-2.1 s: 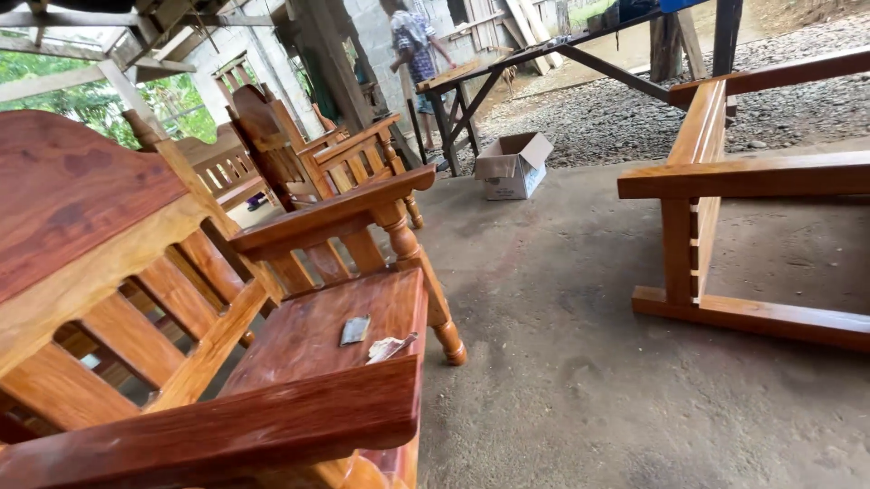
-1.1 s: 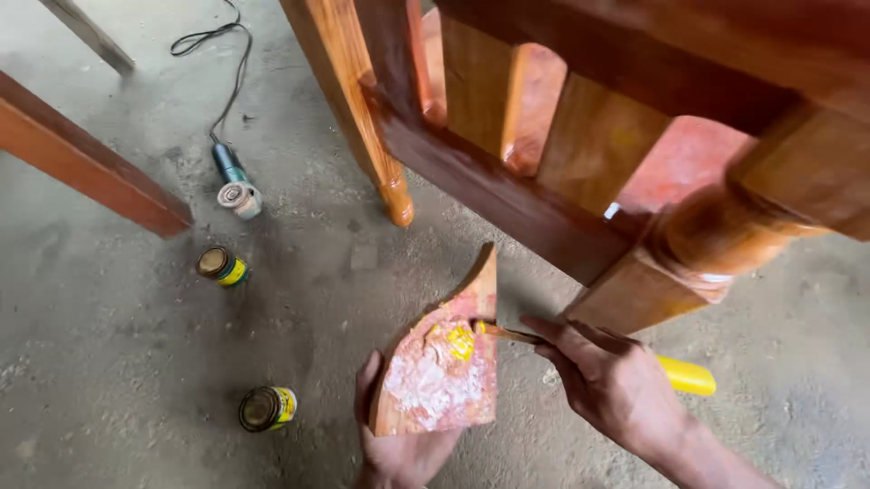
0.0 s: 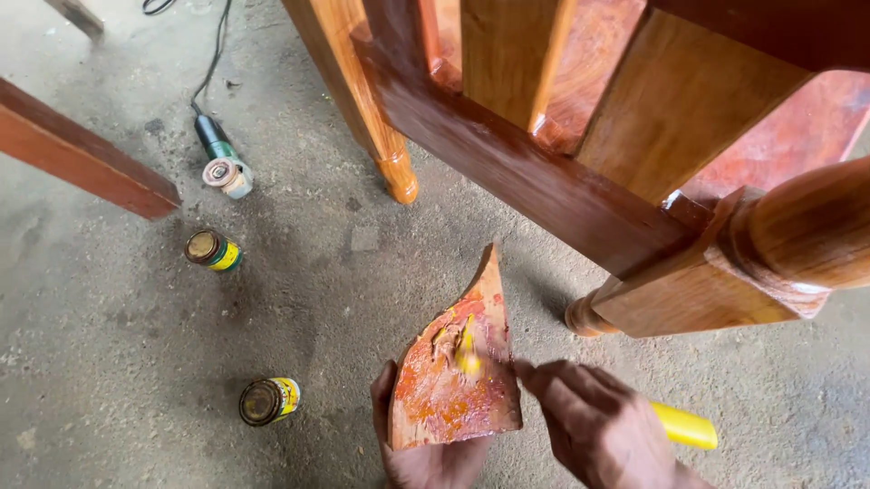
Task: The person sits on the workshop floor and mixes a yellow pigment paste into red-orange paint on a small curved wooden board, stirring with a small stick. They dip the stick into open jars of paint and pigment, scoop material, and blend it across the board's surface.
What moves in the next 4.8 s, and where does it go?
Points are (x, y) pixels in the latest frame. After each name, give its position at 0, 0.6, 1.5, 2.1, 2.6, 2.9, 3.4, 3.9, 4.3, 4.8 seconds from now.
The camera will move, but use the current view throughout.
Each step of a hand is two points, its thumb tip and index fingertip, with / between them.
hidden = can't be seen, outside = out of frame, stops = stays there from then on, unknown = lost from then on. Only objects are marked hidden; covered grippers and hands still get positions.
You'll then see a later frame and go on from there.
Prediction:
curved wooden mixing board: (458, 369) (472, 379) (473, 381) (472, 383) (475, 380) (475, 390) (480, 386) (476, 387) (467, 385) (455, 381)
yellow-handled mixing knife: (591, 395) (597, 373) (608, 366) (602, 382) (582, 411) (597, 393) (611, 387) (640, 401) (649, 407) (645, 417)
left hand: (382, 366)/(452, 324) (406, 374)/(467, 339) (396, 371)/(466, 336) (393, 380)/(457, 339) (393, 388)/(456, 339) (396, 398)/(455, 354) (403, 384)/(468, 344) (421, 398)/(457, 345) (435, 402)/(435, 344) (436, 431)/(417, 393)
right hand: (555, 385)/(529, 353) (575, 398)/(539, 361) (580, 411)/(536, 366) (567, 402)/(539, 364) (560, 408)/(532, 373) (571, 414)/(540, 370) (589, 430)/(537, 386) (599, 429)/(551, 370) (591, 439)/(543, 373) (582, 441)/(542, 377)

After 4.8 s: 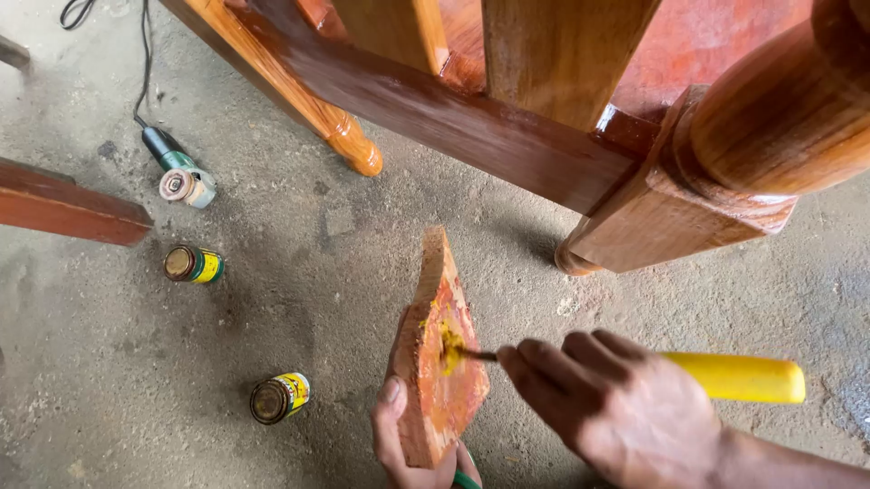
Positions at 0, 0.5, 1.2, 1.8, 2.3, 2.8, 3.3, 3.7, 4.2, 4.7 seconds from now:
yellow-handled mixing knife: (625, 367) (620, 342) (580, 361) (587, 348) (580, 369) (574, 390) (584, 365) (587, 363) (596, 362) (587, 355)
left hand: (428, 410)/(407, 375) (374, 387)/(407, 341) (363, 381)/(416, 329) (364, 386)/(420, 319) (359, 378)/(420, 323) (365, 382)/(414, 321) (372, 381)/(424, 318) (373, 378)/(426, 319) (370, 379)/(423, 320) (363, 379)/(416, 321)
right hand: (565, 402)/(513, 344) (560, 385)/(514, 330) (554, 378)/(515, 343) (559, 376)/(517, 332) (552, 389)/(512, 352) (543, 396)/(508, 366) (571, 401)/(508, 369) (580, 405)/(507, 363) (582, 401)/(508, 360) (569, 394)/(506, 358)

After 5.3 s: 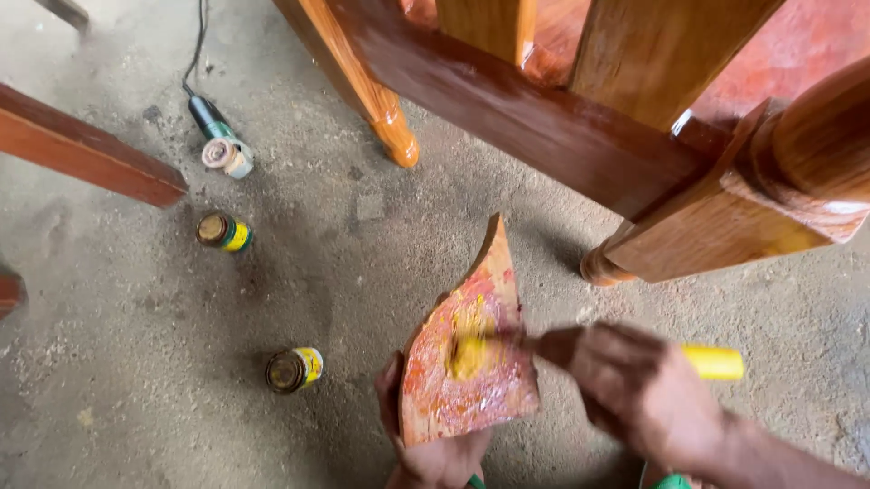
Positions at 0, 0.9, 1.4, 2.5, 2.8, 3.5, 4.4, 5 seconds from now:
curved wooden mixing board: (469, 350) (406, 304) (477, 348) (467, 343) (466, 342) (472, 323) (439, 323) (439, 323)
yellow-handled mixing knife: (606, 352) (637, 372) (633, 334) (605, 370) (603, 374) (551, 317) (512, 366) (522, 377)
small red paint can with yellow-green label: (224, 232) (224, 232) (224, 232) (224, 232) (224, 232) (224, 232) (222, 207) (238, 207)
round metal can lid: (211, 228) (211, 228) (211, 228) (211, 228) (211, 228) (211, 228) (225, 213) (239, 215)
left hand: (390, 364)/(449, 314) (509, 227)/(594, 188) (399, 362)/(452, 314) (385, 359)/(443, 312) (384, 356)/(446, 305) (404, 328)/(454, 304) (263, 224)/(195, 199) (268, 232)/(225, 204)
right hand: (589, 395)/(542, 353) (758, 330)/(714, 256) (603, 386)/(538, 349) (580, 389)/(534, 350) (577, 393)/(531, 353) (532, 340)/(492, 316) (454, 347)/(429, 330) (457, 348)/(436, 333)

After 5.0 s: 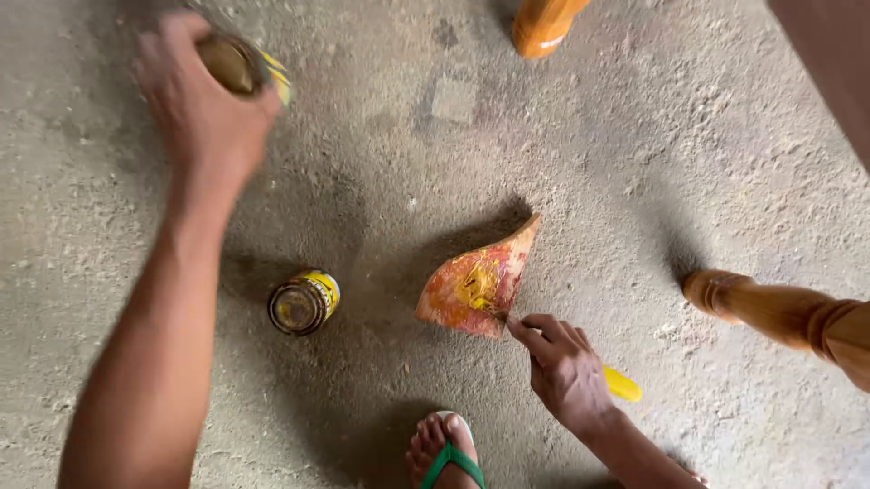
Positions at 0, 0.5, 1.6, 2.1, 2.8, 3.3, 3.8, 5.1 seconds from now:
yellow-handled mixing knife: (560, 350) (547, 320) (547, 320) (547, 320) (547, 320) (547, 317) (570, 354) (565, 378)
small red paint can with yellow-green label: (245, 71) (467, 388) (458, 376) (459, 376) (460, 376) (460, 376) (460, 376) (455, 400)
round metal can lid: (227, 64) (483, 420) (464, 409) (432, 402) (336, 389) (362, 371) stops
left hand: (274, 104)/(195, 30) (462, 398)/(454, 344) (468, 386)/(455, 373) (439, 379)/(426, 365) (360, 370)/(335, 363) (308, 368)/(313, 357) (507, 433)/(424, 381) (490, 417)/(437, 381)
right hand: (536, 346)/(512, 322) (487, 399)/(494, 346) (464, 367)/(463, 331) unknown

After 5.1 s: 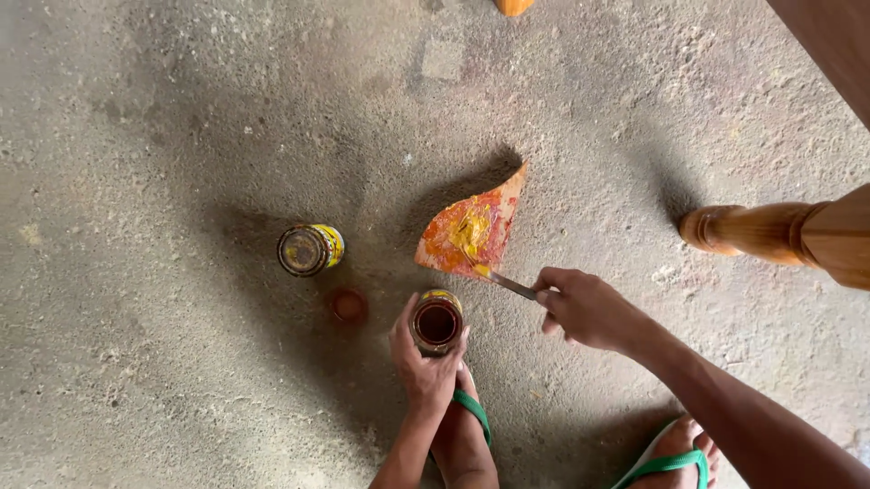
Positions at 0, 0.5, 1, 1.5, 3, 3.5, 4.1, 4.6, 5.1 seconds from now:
yellow-handled mixing knife: (541, 296) (649, 285) (724, 306) (644, 319) (629, 318) (625, 307) (622, 311) (643, 306) (641, 307)
small red paint can with yellow-green label: (438, 321) (438, 302) (431, 269) (452, 277) (448, 276) (444, 270) (459, 276) (443, 270) (447, 271)
left hand: (465, 327)/(413, 294) (473, 317)/(421, 271) (490, 283)/(437, 225) (504, 292)/(468, 231) (500, 288)/(465, 236) (495, 282)/(456, 231) (502, 288)/(454, 241) (496, 285)/(452, 234) (490, 279)/(459, 237)
right hand: (539, 289)/(538, 300) (612, 295)/(596, 261) (656, 317)/(645, 274) (595, 352)/(571, 278) (574, 342)/(559, 272) (571, 335)/(559, 269) (583, 320)/(580, 293) (581, 320)/(583, 286) (572, 306)/(582, 294)

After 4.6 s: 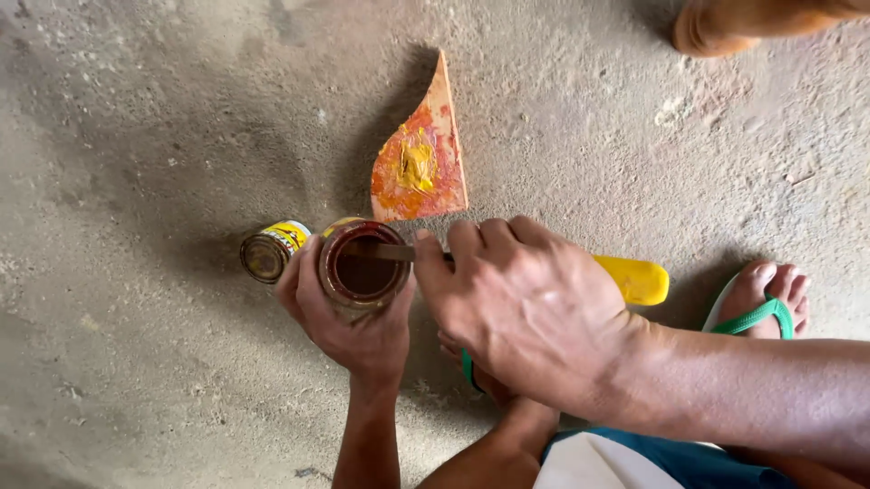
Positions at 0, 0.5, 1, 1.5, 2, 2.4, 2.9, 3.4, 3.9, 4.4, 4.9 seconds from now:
yellow-handled mixing knife: (500, 265) (508, 264) (495, 256) (507, 267) (500, 264) (488, 262) (486, 268) (505, 196) (514, 193) (493, 234) (571, 262)
small red paint can with yellow-green label: (363, 264) (370, 262) (359, 260) (358, 263) (365, 265) (347, 267) (357, 267) (280, 201) (296, 187) (355, 253) (389, 269)
left hand: (408, 265)/(315, 244) (399, 261)/(322, 244) (402, 255)/(307, 240) (399, 257)/(306, 245) (401, 260)/(311, 254) (397, 255)/(295, 251) (398, 262)/(304, 252) (316, 192)/(248, 187) (329, 180)/(266, 176) (392, 265)/(311, 228) (425, 289)/(351, 244)
right hand: (461, 293)/(454, 253) (451, 279)/(461, 260) (469, 307)/(439, 233) (481, 304)/(450, 243) (442, 287)/(437, 251) (481, 308)/(442, 249) (464, 284)/(453, 256) (483, 202)/(453, 191) (495, 198)/(461, 195) (488, 259)/(424, 242) (555, 287)/(478, 259)

